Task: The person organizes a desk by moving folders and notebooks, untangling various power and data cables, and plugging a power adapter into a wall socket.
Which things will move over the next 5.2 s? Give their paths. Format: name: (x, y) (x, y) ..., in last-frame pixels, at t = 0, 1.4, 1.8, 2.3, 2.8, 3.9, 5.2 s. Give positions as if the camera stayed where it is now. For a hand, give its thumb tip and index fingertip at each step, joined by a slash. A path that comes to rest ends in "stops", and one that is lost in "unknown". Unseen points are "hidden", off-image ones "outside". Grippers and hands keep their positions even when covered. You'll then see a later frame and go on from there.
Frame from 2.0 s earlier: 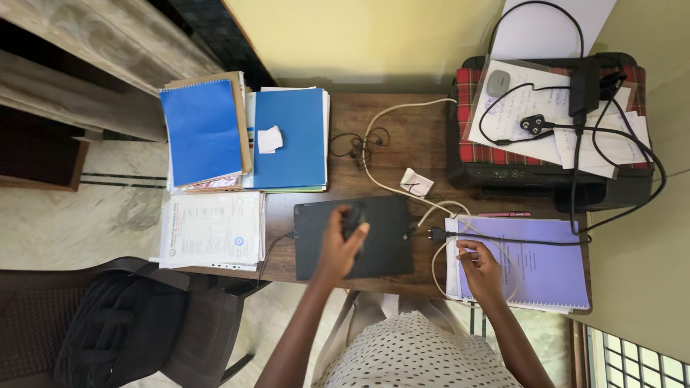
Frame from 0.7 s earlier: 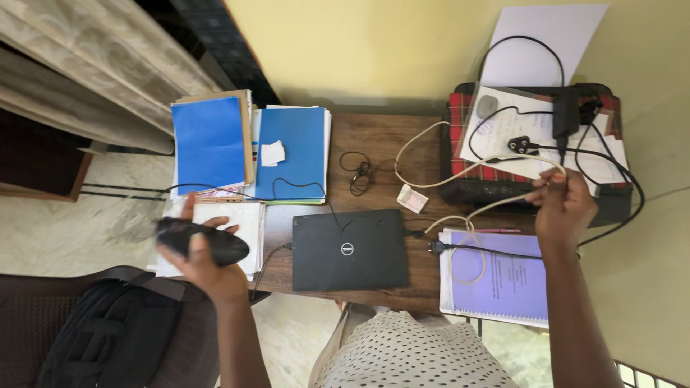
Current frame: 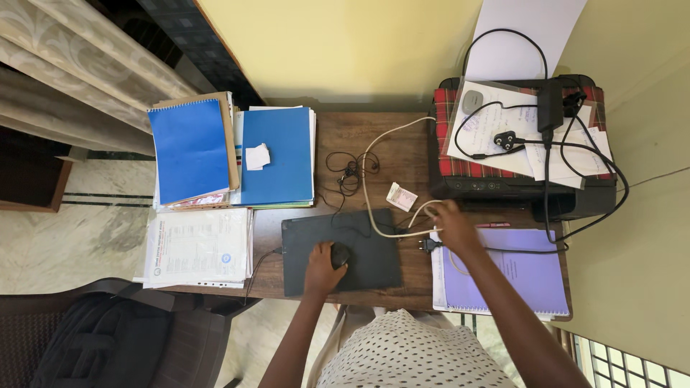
black wired mouse: (339, 255) (330, 271) stops
white USB cable: (394, 235) (476, 121) (466, 143) (425, 192) (407, 210) (375, 97) (313, 135)
left hand: (344, 267)/(331, 242) (416, 232)/(408, 230) (398, 222)/(397, 236) (399, 244)/(397, 231) (453, 233)/(446, 183) (389, 93)/(415, 66) (199, 144)/(235, 120)
right hand: (438, 219)/(430, 206) (528, 126)/(510, 125) (506, 134)/(499, 134) (443, 189)/(453, 177) (451, 199)/(450, 186) (436, 255)/(437, 247) (393, 239)/(398, 234)

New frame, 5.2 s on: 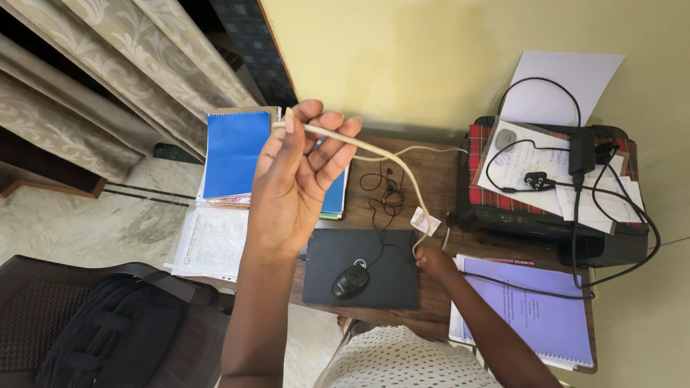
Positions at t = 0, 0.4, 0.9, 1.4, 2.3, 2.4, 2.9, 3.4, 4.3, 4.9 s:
white USB cable: (361, 144) (363, 205) (444, 195) (353, 220) (351, 261) (346, 263) (359, 254) (388, 204) (567, 88) (566, 143)
small pink and white paper slip: (425, 222) (425, 222) (419, 223) (414, 224) (304, 188) (294, 182) stops
left hand: (289, 123)/(317, 110) (293, 156)/(320, 151) (398, 231)/(394, 236) (352, 230)/(349, 239) (373, 312)/(370, 307) (365, 312)/(363, 307) (308, 265)/(312, 247) (343, 199)/(340, 192) (583, 70)/(585, 58) (565, 165)/(623, 158)
right hand: (413, 263)/(419, 259) (453, 209)/(451, 205) (410, 227)/(406, 226) (410, 246)/(418, 233) (311, 201)/(308, 190) (308, 200)/(305, 191) (405, 253)/(404, 264) (452, 266)/(454, 260) (488, 301)/(485, 292) (493, 316)/(489, 300)

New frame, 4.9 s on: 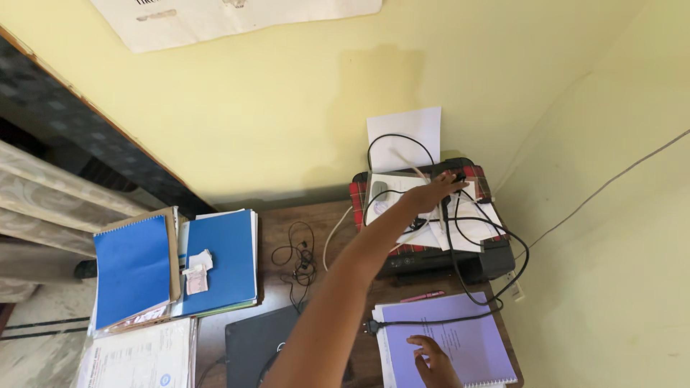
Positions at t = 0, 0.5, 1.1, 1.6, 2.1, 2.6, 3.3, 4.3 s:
black wired mouse: (282, 369) (282, 369) (276, 363) (262, 368) (261, 353) (260, 338) (351, 382) outside
white USB cable: (423, 178) (412, 226) stops
left hand: (429, 196)/(466, 179) (314, 247)/(314, 220) (249, 382)/(253, 367) (238, 334)/(227, 313) (254, 313)/(254, 306) (246, 321)/(254, 321) (296, 322)/(346, 321) (272, 346)/(288, 366)
right hand: (418, 355)/(411, 339) (397, 347)/(387, 333) (300, 311)/(298, 296) (277, 294)/(270, 290) (341, 285)/(345, 268) (441, 265)/(443, 261) (338, 331)/(330, 292) (350, 307)/(354, 307)

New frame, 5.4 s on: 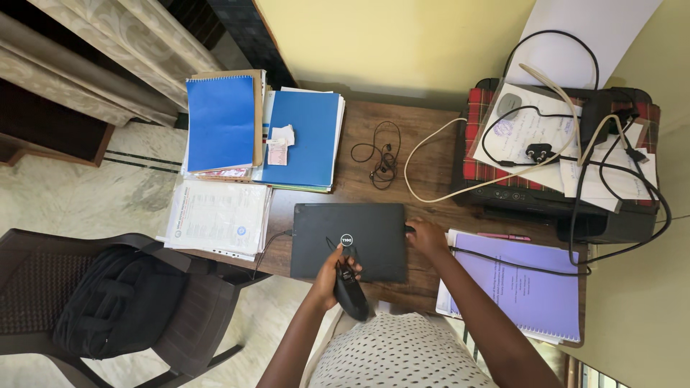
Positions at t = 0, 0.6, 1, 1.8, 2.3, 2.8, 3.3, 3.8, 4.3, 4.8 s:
black wired mouse: (350, 293) (359, 281) (346, 245) (353, 239) (352, 242) (341, 254) (329, 267) (347, 259) (338, 226) (333, 252)
left hand: (339, 244)/(348, 263) (359, 232)/(378, 230) (347, 223)/(350, 233) (361, 239)/(353, 234) (362, 256)/(351, 233) (357, 245)/(351, 236) (380, 242)/(373, 242) (342, 215)/(366, 203) (325, 184)/(344, 169) (310, 178)/(321, 190)
right hand: (408, 234)/(407, 224) (397, 259)/(392, 251) (483, 210)/(475, 208) (408, 232)/(406, 218) (409, 231)/(402, 219) (402, 231)/(398, 218) (383, 236)/(383, 236) (390, 212)/(385, 219) (376, 213)/(367, 214) (355, 248)/(351, 258)

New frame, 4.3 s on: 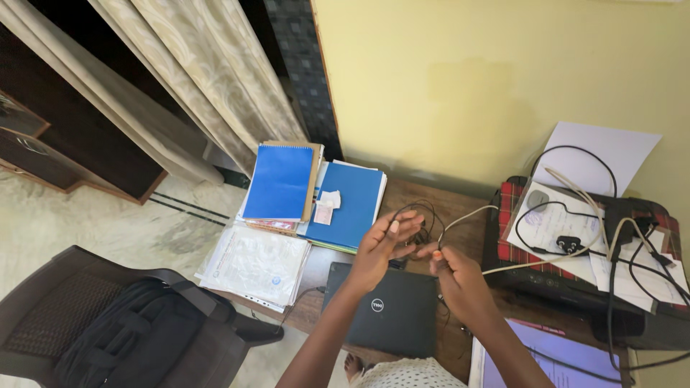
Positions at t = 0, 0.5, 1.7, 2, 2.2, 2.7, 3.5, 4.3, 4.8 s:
black wired mouse: (397, 262) (392, 282) (407, 325) (420, 297) (420, 296) (419, 296) (418, 294) (430, 278) (404, 296)
left hand: (393, 223)/(408, 215) (387, 213)/(396, 223) (430, 255)/(445, 251) (436, 256)/(447, 262) (427, 246)/(439, 256) (410, 233)/(418, 244) (419, 241)/(427, 257) (426, 243)/(435, 250) (405, 221)/(415, 232)
right hand: (433, 255)/(422, 256) (409, 285)/(401, 295) (442, 257)/(446, 250) (446, 249)/(449, 246) (449, 251)/(439, 247) (435, 287)/(437, 273) (443, 260)/(456, 245) (433, 259)/(433, 254) (432, 262)/(422, 256)

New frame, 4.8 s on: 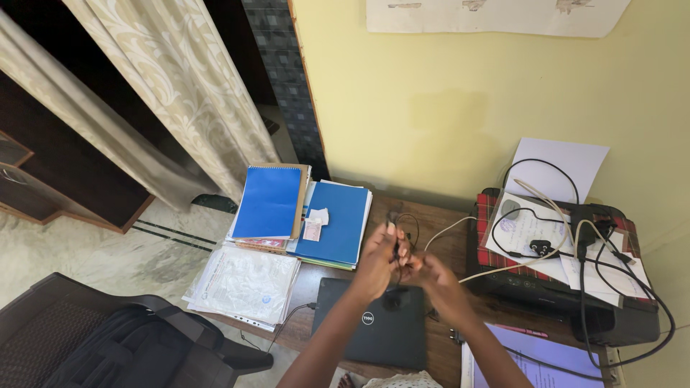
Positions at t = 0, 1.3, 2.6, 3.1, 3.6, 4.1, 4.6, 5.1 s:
black wired mouse: (392, 299) (377, 307) hidden (393, 313) (391, 306) (392, 308) (401, 300) (379, 279)
left hand: (390, 227)/(399, 237) (398, 241)/(398, 256) (413, 246)/(425, 237) (422, 253)/(430, 258) (408, 253)/(417, 247) (411, 247)/(421, 261) (381, 228)/(394, 236) (360, 218)/(372, 223)
right hand: (417, 265)/(408, 261) (419, 262)/(429, 244) (423, 251)/(423, 242) (432, 243)/(434, 238) (419, 259)/(424, 233) (437, 249)/(440, 224) (405, 280)/(407, 268) (417, 282)/(409, 273)

